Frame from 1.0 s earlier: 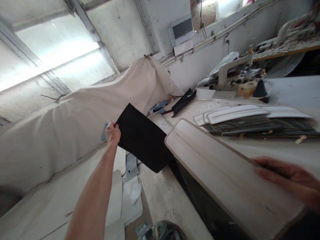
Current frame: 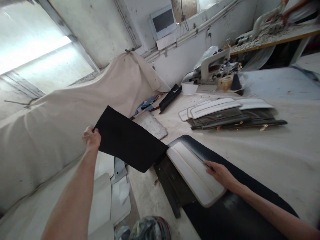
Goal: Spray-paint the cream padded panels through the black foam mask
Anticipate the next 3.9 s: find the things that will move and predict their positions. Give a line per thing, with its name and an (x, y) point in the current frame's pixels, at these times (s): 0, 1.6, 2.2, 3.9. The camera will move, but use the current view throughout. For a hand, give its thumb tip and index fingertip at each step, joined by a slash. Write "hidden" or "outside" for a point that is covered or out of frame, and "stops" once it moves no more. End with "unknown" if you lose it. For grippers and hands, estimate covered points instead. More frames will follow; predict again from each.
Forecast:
black foam mask sheet: (130, 139) (152, 158) (189, 208) (190, 202)
cream padded panel with olive fabric: (194, 173) (203, 171) hidden (204, 173)
left hand: (98, 130)/(96, 129) (130, 156)/(133, 156) outside/(222, 235) (166, 167)/(159, 163)
right hand: (208, 169)/(203, 164) (193, 165)/(197, 167) unknown

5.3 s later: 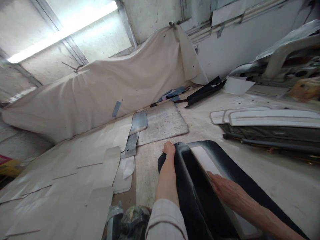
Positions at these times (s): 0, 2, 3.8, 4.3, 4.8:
black foam mask sheet: (187, 195) (192, 226) (192, 226) (194, 213) (181, 193)
cream padded panel with olive fabric: (225, 191) hidden hidden (219, 189) (215, 189)
left hand: (174, 144)/(172, 145) outside/(253, 229) outside outside/(189, 224) outside/(193, 224)

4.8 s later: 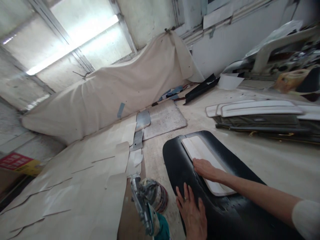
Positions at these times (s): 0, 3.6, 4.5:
left hand: (197, 199)/(190, 186) (195, 153)/(194, 147) (187, 144)/(191, 141)
right hand: (193, 167)/(195, 166) (185, 133)/(184, 134) (211, 126)/(204, 124)

